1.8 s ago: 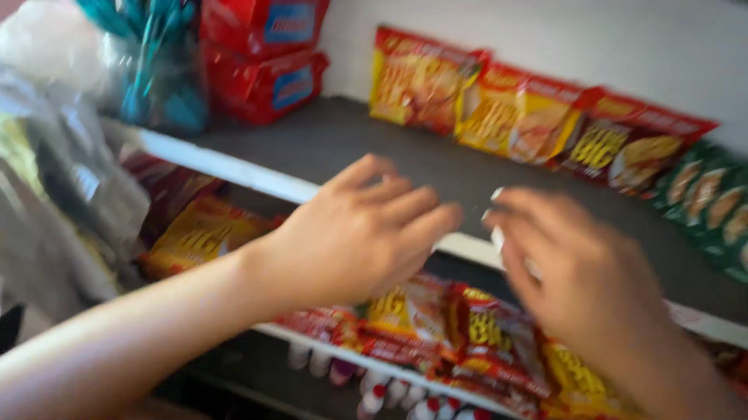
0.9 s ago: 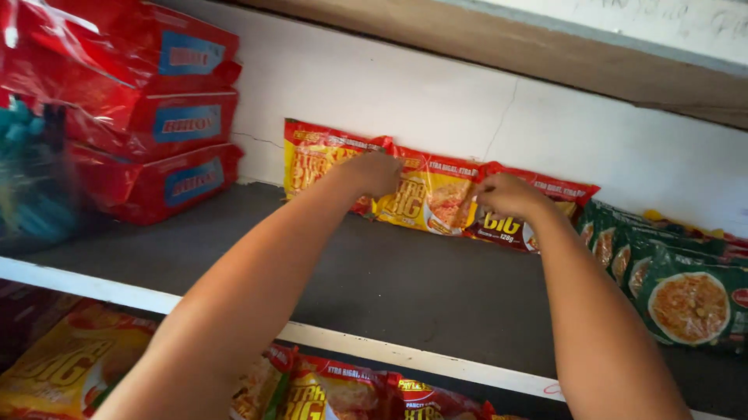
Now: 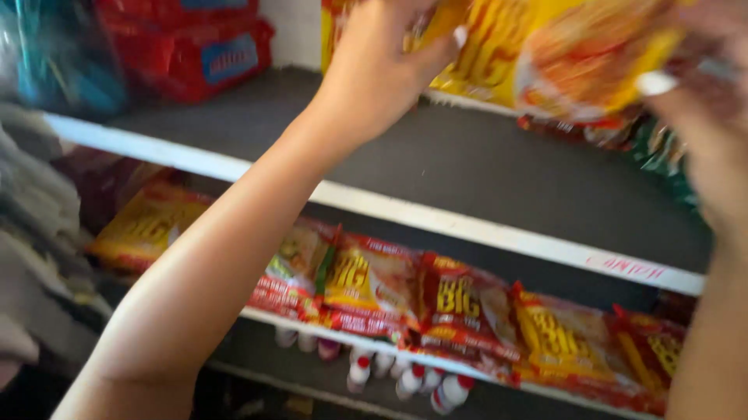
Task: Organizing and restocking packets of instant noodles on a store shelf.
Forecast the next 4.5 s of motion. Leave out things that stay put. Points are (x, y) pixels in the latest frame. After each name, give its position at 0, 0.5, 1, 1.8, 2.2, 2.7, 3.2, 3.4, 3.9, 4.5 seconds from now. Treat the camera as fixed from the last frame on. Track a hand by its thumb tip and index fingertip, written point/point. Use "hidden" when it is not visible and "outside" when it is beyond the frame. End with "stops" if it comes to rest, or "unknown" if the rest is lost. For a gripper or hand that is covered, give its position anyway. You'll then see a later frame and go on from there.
yellow Xtra Big noodle packet: (555, 47) (480, 251) (396, 287) (379, 278) (379, 278) (380, 286) stops
maroon Xtra Big noodle packet: (584, 126) (584, 126) (584, 126) (584, 126) (584, 126) (584, 126) (584, 126) (584, 126) (541, 100) (576, 78)
left hand: (454, 45)/(452, 12) (316, 283)/(348, 248) (311, 297)/(329, 268) (314, 269)/(326, 261) (326, 256)/(323, 256) (371, 282)/(359, 275) (519, 109)/(513, 93) (529, 54)/(531, 27) (487, 72)/(477, 67) (515, 80)/(516, 39)
right hand: (649, 92)/(661, 43) (577, 320)/(608, 266) (466, 325)/(458, 281) (446, 297)/(431, 268) (435, 290)/(434, 273) (470, 299)/(472, 271) (630, 119)/(634, 113) (642, 74)/(644, 54) (583, 86)/(588, 62) (637, 76)/(636, 28)

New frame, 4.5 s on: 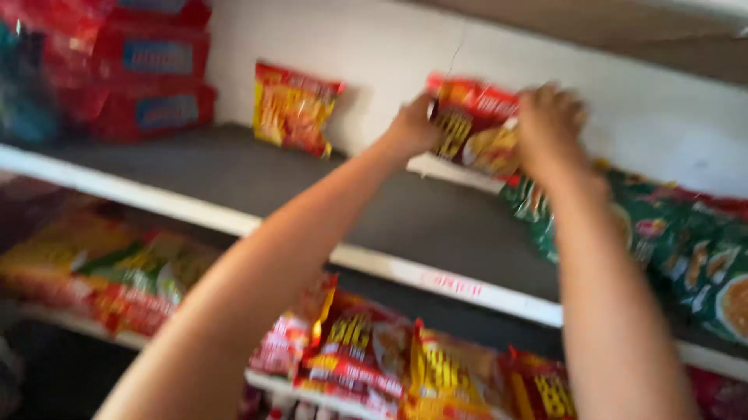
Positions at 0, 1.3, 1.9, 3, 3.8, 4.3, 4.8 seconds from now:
maroon Xtra Big noodle packet: (477, 131) (449, 360) (389, 336) (390, 358) stops
yellow and red cheesy noodle packet: (294, 108) (294, 108) (294, 108) (294, 108) (344, 123) (355, 80) (425, 238)
left hand: (442, 134)/(442, 101) (375, 346)/(367, 339) (342, 310)/(346, 284) (331, 197)/(318, 170) (302, 101)/(302, 99) (289, 73)/(310, 57) (307, 221)/(325, 166)
right hand: (537, 135)/(531, 97) (506, 362)/(507, 365) (446, 333)/(448, 330) (422, 232)/(431, 225) (372, 131)/(377, 118) (371, 112)/(385, 71) unknown

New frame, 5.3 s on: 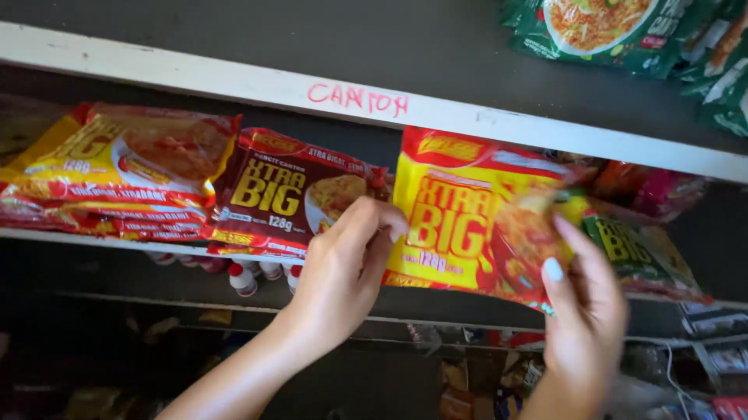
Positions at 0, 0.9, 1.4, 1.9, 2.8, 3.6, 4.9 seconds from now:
yellow and red cheesy noodle packet: (482, 222) (460, 221) (494, 219) stops
left hand: (388, 239)/(396, 227) (405, 247)/(406, 220) (211, 288)/(191, 268) outside outside outside outside
right hand: (546, 264)/(567, 222) (552, 240)/(554, 220) (442, 293)/(425, 281) (87, 259)/(41, 237) outside outside outside

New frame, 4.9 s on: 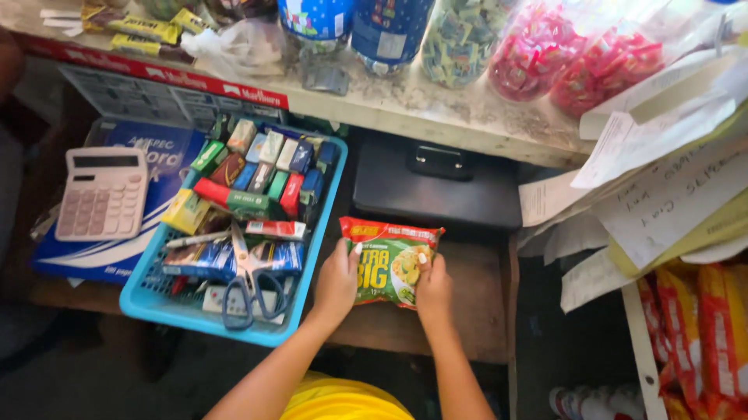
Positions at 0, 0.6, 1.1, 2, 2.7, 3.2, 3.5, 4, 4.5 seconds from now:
green Xtra Big noodle packet: (388, 264) (379, 259) (373, 285) stops
left hand: (358, 250)/(350, 243) (351, 256)/(344, 230) (385, 313)/(383, 275) outside outside outside outside outside (542, 315)/(557, 293)
right hand: (426, 258)/(429, 260) (407, 258)/(415, 255) (455, 291)/(461, 278) outside outside outside outside outside outside

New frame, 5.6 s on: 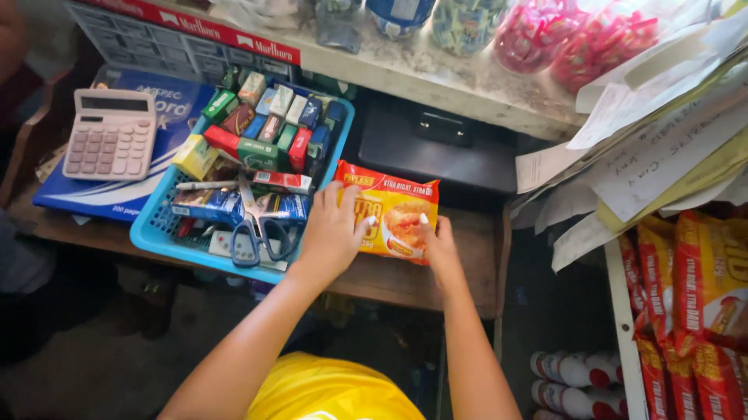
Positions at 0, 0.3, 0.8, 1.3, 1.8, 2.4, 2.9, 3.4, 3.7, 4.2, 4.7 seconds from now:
yellow Xtra Big noodle packet: (386, 213) (386, 216) (396, 221) (423, 125) (430, 119) (408, 105) stops
left hand: (366, 217)/(354, 190) (369, 221)/(352, 190) (372, 225)/(357, 192) (412, 129)/(392, 90) (415, 120)/(399, 76) (608, 200)/(633, 163) outside outside outside outside outside
right hand: (424, 219)/(425, 220) (416, 216)/(410, 218) (431, 223)/(425, 217) (460, 121)/(466, 135) (474, 125)/(474, 142) (632, 237)/(614, 235) outside outside outside outside outside

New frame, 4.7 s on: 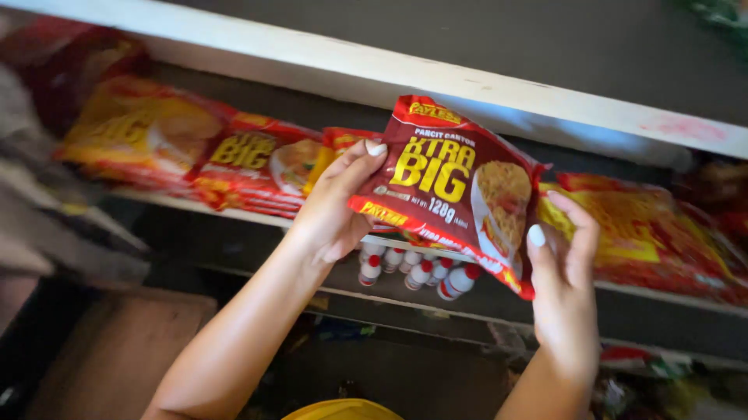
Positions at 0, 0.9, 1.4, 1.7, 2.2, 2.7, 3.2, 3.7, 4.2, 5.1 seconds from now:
maroon Xtra Big noodle packet: (450, 189) outside outside outside outside outside outside hidden hidden hidden
yellow and red cheesy noodle packet: (625, 228) (625, 228) (625, 228) (625, 228) (625, 228) (625, 228) (625, 228) (625, 228) (625, 228) (595, 234)
left hand: (374, 150)/(383, 148) outside outside outside outside outside (150, 281)/(132, 272) (420, 297)/(412, 275) (563, 270)/(550, 239) (573, 332)/(572, 277)
right hand: (531, 234)/(551, 200) (56, 300)/(36, 274) outside (19, 280)/outside (8, 290)/outside (7, 291)/outside (157, 270)/(154, 255) (481, 306)/(475, 276) outside (712, 312)/(717, 279)

